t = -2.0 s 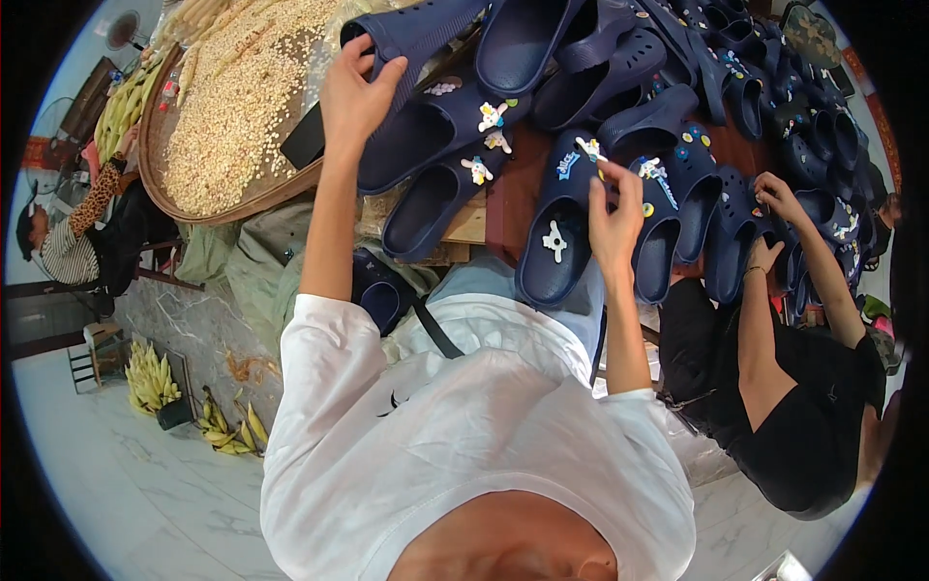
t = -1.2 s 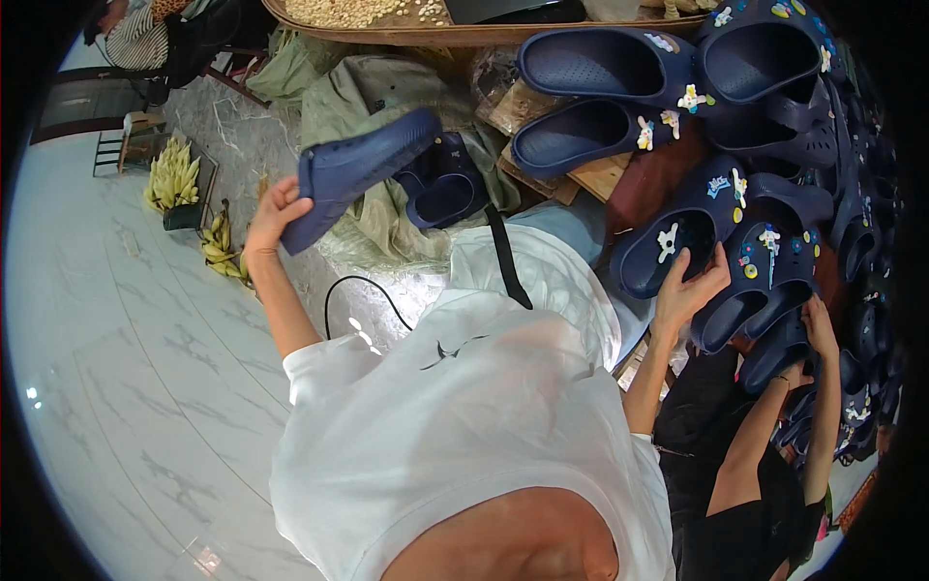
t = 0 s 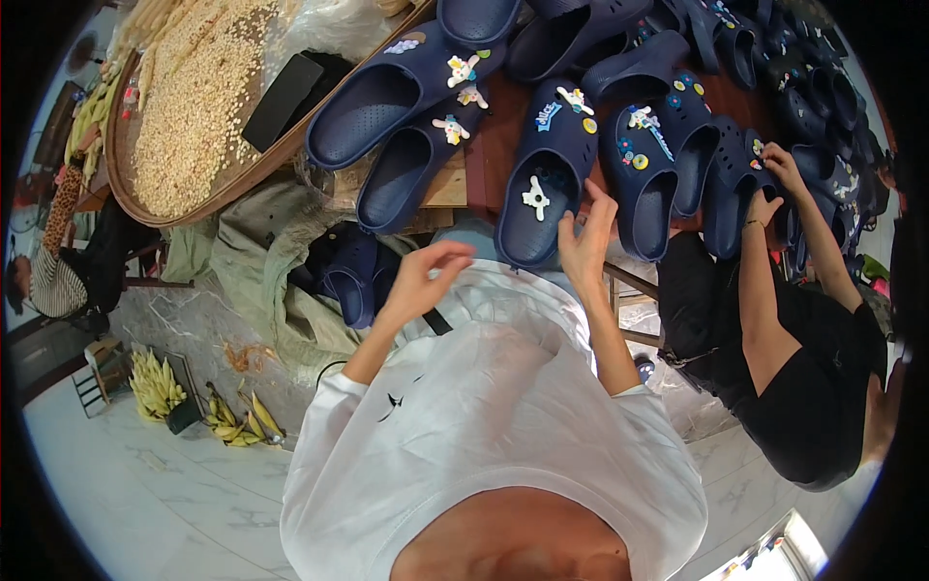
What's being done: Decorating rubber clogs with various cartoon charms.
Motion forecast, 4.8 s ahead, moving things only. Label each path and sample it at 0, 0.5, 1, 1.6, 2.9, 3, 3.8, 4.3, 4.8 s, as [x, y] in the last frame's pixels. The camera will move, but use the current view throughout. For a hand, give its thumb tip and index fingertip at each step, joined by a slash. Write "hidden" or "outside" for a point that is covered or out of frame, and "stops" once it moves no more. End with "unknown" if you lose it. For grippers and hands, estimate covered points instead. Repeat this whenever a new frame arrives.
white bunny charm: [536, 198] hidden hidden [482, 176] [493, 163] stops
blue flower charm: hidden hidden hidden hidden [576, 164] [575, 162] [578, 185] [581, 181] [582, 167]
left hand: [460, 263]/[467, 254] [537, 216]/[548, 178] [520, 218]/[534, 196] [485, 179]/[488, 165] [564, 172]/[562, 155] [562, 181]/[560, 160] [557, 207]/[549, 183] [566, 202]/[564, 181] [576, 189]/[575, 174]
right hand: [570, 214]/[589, 183] [571, 225]/[581, 192] [543, 212]/[546, 182] [539, 211]/[535, 190] [579, 170]/[579, 156] [580, 167]/[581, 154] [580, 186]/[583, 182] [580, 187]/[583, 178] [581, 181]/[589, 171]

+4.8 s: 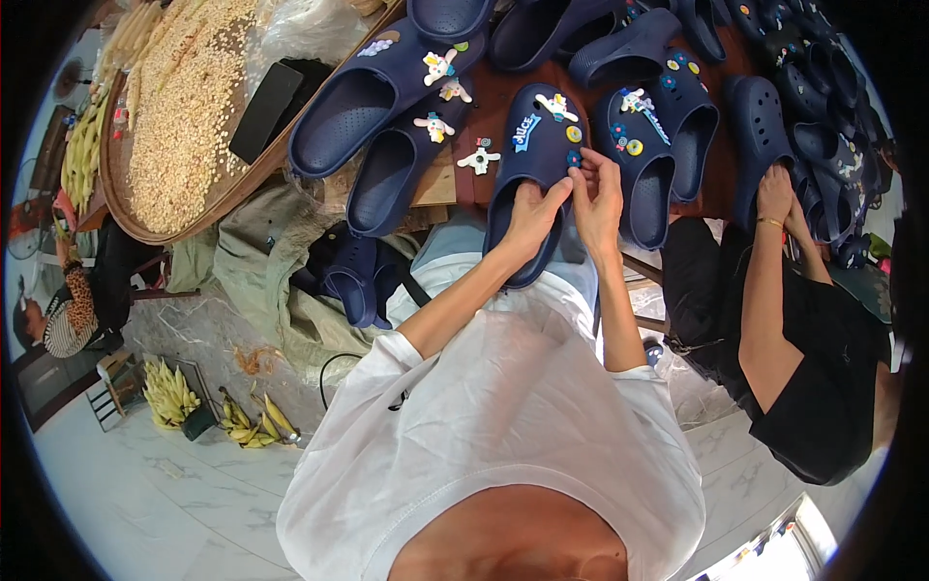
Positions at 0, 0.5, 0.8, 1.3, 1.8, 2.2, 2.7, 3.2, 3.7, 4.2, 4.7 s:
small round blue charm: [483, 142] [483, 142] [493, 144] [512, 146] [536, 151] [571, 187] [575, 160] [571, 163] [566, 170] stops
left hand: [569, 180]/[568, 163] [494, 184]/[494, 176] [479, 147]/[485, 124] [480, 146]/[488, 134] [532, 156]/[532, 139] [564, 195]/[565, 176] [563, 179]/[559, 157] [561, 179]/[562, 160] [560, 181]/[560, 161] [546, 186]/[554, 179] [554, 188]/[563, 185]
right hand: [575, 170]/[583, 159] [565, 211]/[573, 192] [573, 197]/[578, 182] [572, 151]/[577, 140] [579, 165]/[583, 154] [577, 184]/[569, 177] [575, 163]/[574, 152] [575, 170]/[574, 161] [582, 166]/[583, 155] [569, 158]/[567, 147] [568, 187]/[573, 176]

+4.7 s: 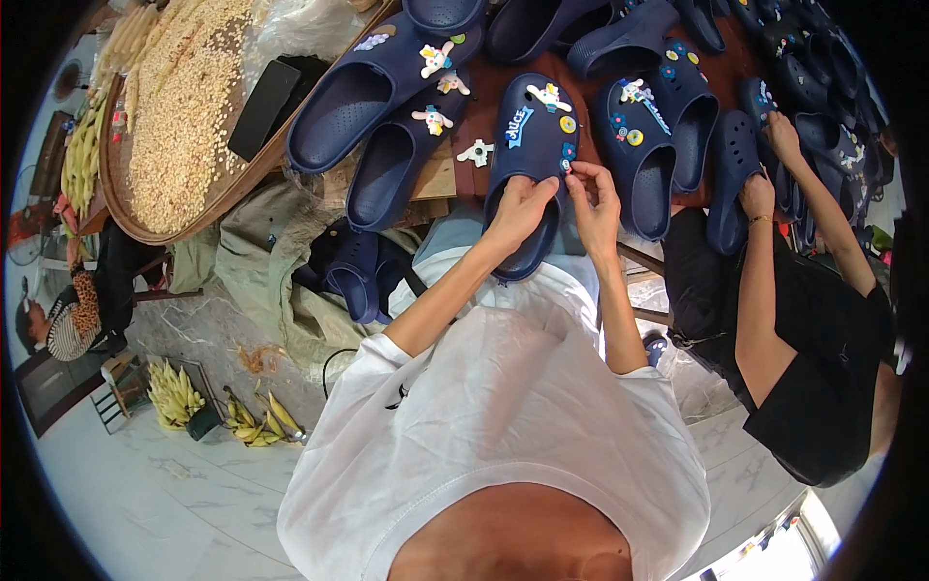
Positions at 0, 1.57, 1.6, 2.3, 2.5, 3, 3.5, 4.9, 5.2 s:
navy clog with blue lettering charm: [528, 170] [529, 152] [529, 153] [531, 153] [531, 154] [530, 153] [529, 151] [511, 168] [508, 167]
small round blue charm: [565, 167] [566, 144] [568, 146] [563, 154] [561, 154] [562, 156] [559, 155] [516, 161] [516, 161]
left hand: [553, 180]/[563, 178] [539, 155]/[546, 152] [540, 155]/[547, 152] [547, 157]/[552, 151] [544, 158]/[549, 155] [544, 156]/[552, 160] [555, 159]/[556, 155] [513, 165]/[517, 160] [508, 160]/[510, 156]
right hand: [567, 179]/[572, 168] [568, 147]/[573, 144] [571, 147]/[575, 144] [569, 164]/[568, 156] [565, 164]/[565, 157] [564, 162]/[564, 154] [564, 158]/[563, 155] [562, 27]/[586, 17] [575, 39]/[619, 50]

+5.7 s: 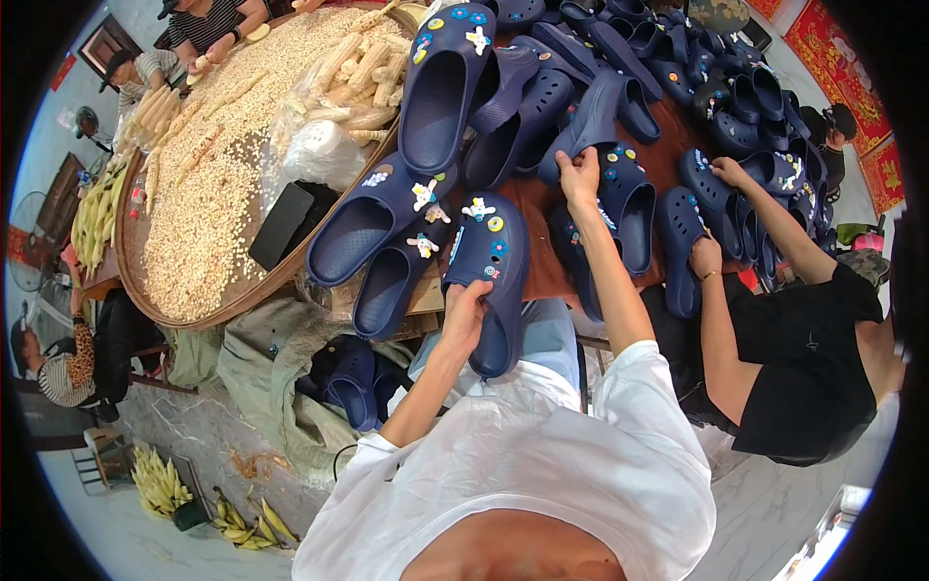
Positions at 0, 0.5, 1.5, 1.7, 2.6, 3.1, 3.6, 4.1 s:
navy clog with blue lettering charm: [488, 280] [510, 228] [547, 159] stops
plain navy clog: [586, 123] [602, 285] [541, 294] [527, 281] [507, 264] [507, 264] [493, 271] [486, 279]
white bunny charm: [454, 270] [454, 270] [454, 270] [459, 273] [485, 284] [531, 243] [512, 240] [503, 235]
left hand: [487, 283]/[489, 267] [528, 250]/[524, 220] [493, 179]/[500, 160] [468, 234]/[472, 210] [483, 298]/[478, 277] [521, 295]/[516, 281] [492, 263]/[502, 252] [492, 267]/[499, 248]
right hand: [556, 153]/[569, 154] [573, 349]/[586, 330] [540, 360]/[548, 345] [526, 345]/[531, 331] [513, 293]/[511, 275] [540, 238]/[537, 234] [516, 234]/[513, 229] [507, 229]/[507, 217]

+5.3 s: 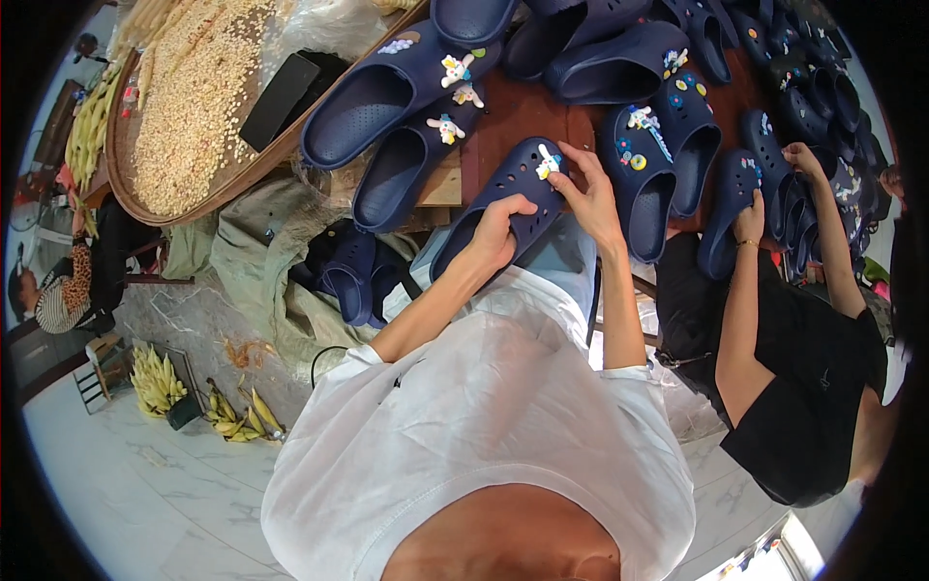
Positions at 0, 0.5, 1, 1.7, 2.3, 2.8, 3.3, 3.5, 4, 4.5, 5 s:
plain navy clog: [351, 276] [351, 276] [351, 276] [354, 262] [358, 269] [367, 233] stops
plain navy clog: [504, 206] [518, 170] [525, 174] stops
white bunny charm: [547, 163] [545, 122] [545, 107] stops
green woven sack: [273, 264] [273, 264] [273, 264] [273, 264] [273, 264] [289, 284] [294, 284] [295, 282] [291, 280] [293, 281] [297, 272]
left hand: [533, 205]/[543, 186] [538, 151]/[543, 138] [522, 192]/[517, 168] [368, 281]/[352, 282] [377, 281]/[369, 273] [342, 306]/[325, 321] [375, 318]/[367, 312] [359, 321]/[355, 316] [301, 324]/[301, 323] [327, 286]/[331, 286] [279, 281]/[267, 276]
right hand: [551, 174]/[559, 147] [555, 134]/[561, 112] [558, 198]/[572, 178] [547, 202]/[561, 183] [558, 183]/[572, 166] [564, 185]/[580, 169] [563, 183]/[581, 168] [563, 184]/[579, 168] [556, 180]/[572, 163] [557, 182]/[573, 165] [571, 183]/[587, 169]

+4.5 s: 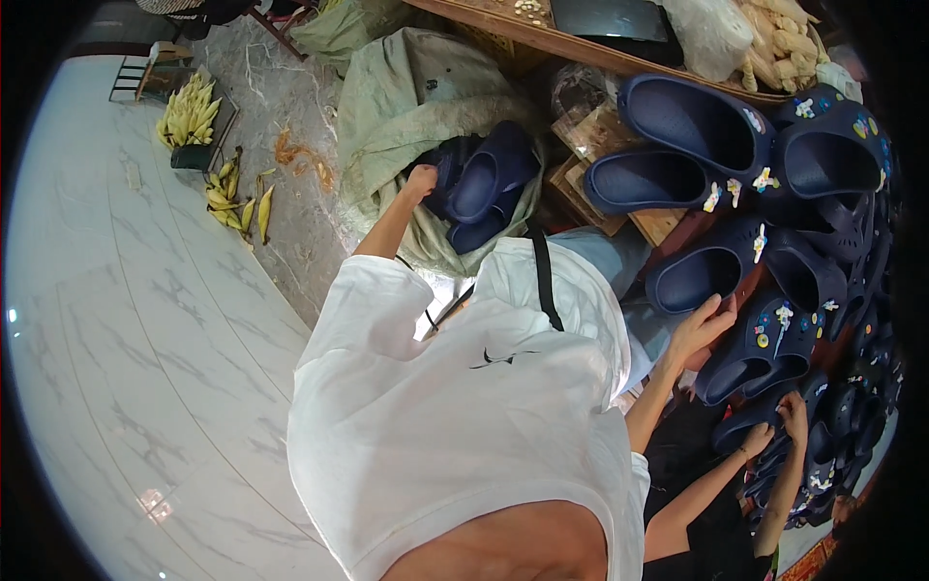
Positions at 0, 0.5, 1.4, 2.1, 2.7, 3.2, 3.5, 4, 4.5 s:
green woven sack: [414, 138] [421, 134] [428, 126] [418, 110] stops
navy clog with heart charm: hidden hidden hidden [468, 159] [607, 205] [706, 254] [685, 246] [699, 255] [699, 254]
white and blue character charm: hidden hidden hidden [770, 286] [770, 286] [770, 286] [770, 286] [782, 306] [783, 312]
left hand: [440, 171]/[443, 174] [399, 127]/[390, 112] [447, 159]/[450, 147] [435, 143]/[436, 143] [557, 187]/[533, 199] [666, 278]/[659, 285] [662, 243]/[664, 252] [692, 271]/[676, 289] [710, 250]/[717, 253]
right hand: [716, 297]/[730, 295] [720, 306]/[731, 305] [720, 313]/[734, 311] [708, 300]/[725, 297] [707, 304]/[727, 301] [719, 295]/[744, 283] [730, 284]/[755, 278] [736, 271]/[764, 273] [743, 279]/[758, 287]

